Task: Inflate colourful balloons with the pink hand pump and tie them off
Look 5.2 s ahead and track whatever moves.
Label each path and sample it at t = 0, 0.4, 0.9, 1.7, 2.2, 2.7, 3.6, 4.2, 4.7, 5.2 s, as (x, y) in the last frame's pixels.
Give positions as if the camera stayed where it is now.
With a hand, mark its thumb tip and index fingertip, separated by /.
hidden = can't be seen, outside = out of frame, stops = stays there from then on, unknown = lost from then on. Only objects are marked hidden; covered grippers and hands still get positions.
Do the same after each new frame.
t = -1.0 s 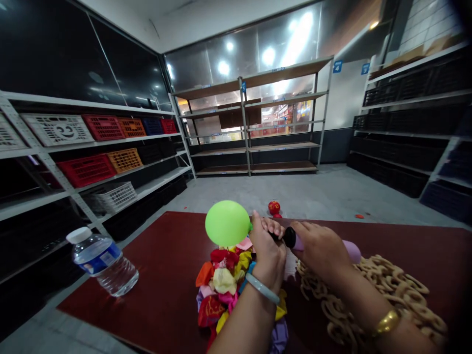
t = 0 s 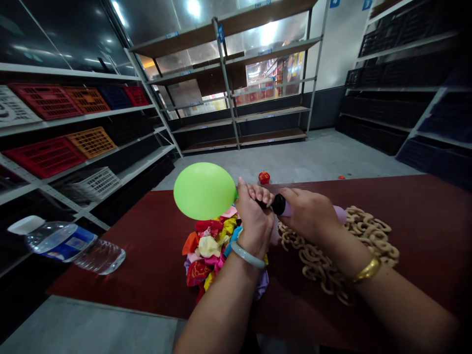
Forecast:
light green balloon: (205, 191) (169, 196) (205, 189) (174, 195) (201, 187) (167, 200) (152, 195) (189, 193) (181, 191) (178, 194)
pink hand pump: (302, 209) (317, 196) (307, 208) (316, 198) (304, 208) (311, 201) (312, 198) (301, 210) (303, 207) (314, 205)
left hand: (243, 176)/(255, 196) (208, 173)/(218, 190) (243, 177)/(258, 197) (212, 174)/(226, 194) (233, 177)/(251, 197) (209, 176)/(223, 194) (201, 174)/(215, 194) (233, 176)/(247, 198) (225, 176)/(235, 195) (215, 177)/(228, 195)
right hand: (281, 208)/(282, 198) (297, 197)/(295, 186) (281, 208)/(284, 196) (295, 200)/(293, 187) (282, 208)/(281, 193) (292, 203)/(291, 188) (296, 200)/(293, 187) (280, 210)/(280, 196) (284, 210)/(281, 195) (294, 205)/(291, 192)

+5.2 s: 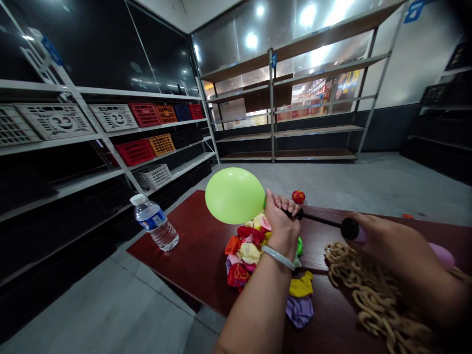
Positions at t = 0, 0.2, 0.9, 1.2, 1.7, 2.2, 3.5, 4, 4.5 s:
light green balloon: (235, 196) (248, 199) (226, 191) (234, 195) (256, 193) (220, 192) (219, 191) (238, 196) (253, 195)
pink hand pump: (380, 239) (374, 240) (380, 232) (385, 235) (370, 240) (383, 232) (377, 231) (392, 238) (374, 242)
left hand: (269, 187)/(278, 206) (287, 190)/(296, 211) (264, 182)/(272, 202) (275, 186)/(282, 206) (303, 193)/(311, 215) (265, 182)/(271, 202) (266, 180)/(273, 202) (276, 187)/(284, 207) (298, 192)/(307, 214)
right hand: (350, 233)/(346, 217) (342, 235)/(341, 218) (353, 231)/(345, 212) (353, 230)/(348, 213) (337, 236)/(333, 215) (354, 229)/(347, 211) (352, 229)/(346, 211) (351, 232)/(346, 212) (340, 235)/(334, 214)

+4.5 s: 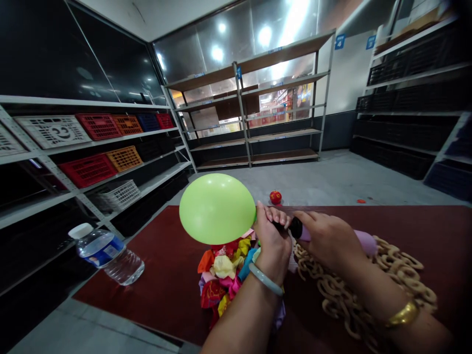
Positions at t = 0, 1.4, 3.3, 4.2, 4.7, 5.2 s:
light green balloon: (218, 208) (221, 211) (345, 169) (360, 160) (307, 157) (288, 184)
pink hand pump: (324, 235) (323, 231) (467, 264) stops
left hand: (260, 199)/(270, 219) (258, 203)/(267, 218) (334, 233)/(333, 241) (326, 221)/(328, 223) (292, 202)/(293, 206) (288, 203)/(286, 205)
right hand: (301, 233)/(295, 214) (299, 234)/(287, 217) (327, 219)/(314, 213) (334, 213)/(328, 197) (318, 220)/(326, 221) unknown

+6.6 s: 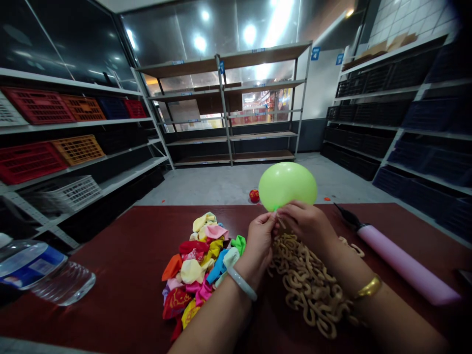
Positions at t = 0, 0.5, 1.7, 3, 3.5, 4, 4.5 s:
light green balloon: (288, 187) (269, 185) (248, 174) (240, 169) (242, 167) (278, 179) (269, 181)
short tan cord: (279, 222) hidden (254, 207) hidden (255, 206) (263, 211) (269, 218)
left hand: (281, 213)/(281, 218) (268, 207)/(267, 208) (249, 201)/(250, 202) (259, 211)/(251, 209) (257, 207)/(254, 206) (267, 205)/(269, 208) (268, 207)/(274, 213)
right hand: (281, 214)/(278, 216) (270, 217)/(270, 217) (251, 196)/(251, 199) (249, 213)/(248, 213) (263, 207)/(264, 210) (266, 216)/(264, 218) (270, 214)/(272, 211)

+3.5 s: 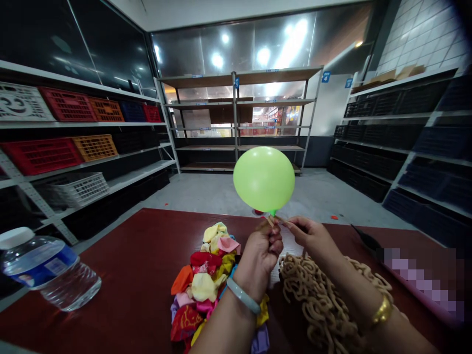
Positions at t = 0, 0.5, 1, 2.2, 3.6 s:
light green balloon: (264, 179) (303, 196) (293, 196) (289, 192) (290, 188)
short tan cord: (276, 221) (287, 227) (292, 235) (300, 238) (299, 236)
left hand: (278, 222)/(275, 221) (290, 222)/(291, 225) (292, 224)/(296, 231) (299, 230)/(301, 236) (302, 231)/(300, 233)
right hand: (285, 223)/(284, 226) (291, 234)/(288, 236) (295, 231)/(296, 229) (303, 230)/(307, 232) (304, 232)/(306, 232)

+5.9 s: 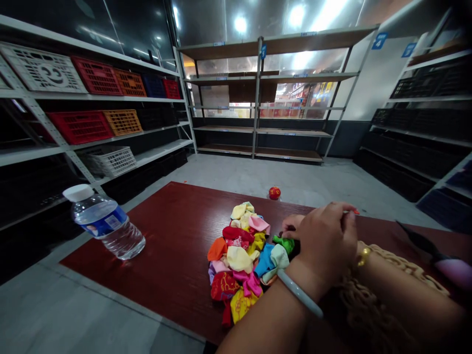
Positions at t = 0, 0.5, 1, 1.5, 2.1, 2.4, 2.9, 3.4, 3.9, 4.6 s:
pink hand pump: (451, 267) (451, 267) (451, 267) (451, 267) outside (445, 236) (342, 226) (346, 230) (350, 229) (354, 227)
bright green uninflated balloon: (285, 243) (341, 216) (390, 230) (383, 238) (348, 207) (306, 198) (279, 188) (288, 188) (294, 193) (297, 187)
left hand: (352, 214)/(359, 208) (330, 195)/(340, 213) (404, 266)/(387, 261) (396, 249)/(383, 245) (353, 211)/(347, 208) (303, 192)/(305, 194) (279, 183)/(283, 186) (299, 186)/(294, 190) (309, 189)/(305, 191) (312, 189)/(308, 191)
right hand: (323, 213)/(290, 212) (336, 204)/(340, 207) (372, 208)/(370, 214) (387, 232)/(358, 225) (451, 268)/(466, 262) (429, 246)/(436, 229) (331, 234)/(331, 211) (336, 237)/(336, 215) (338, 235)/(339, 213) (340, 237)/(339, 212)

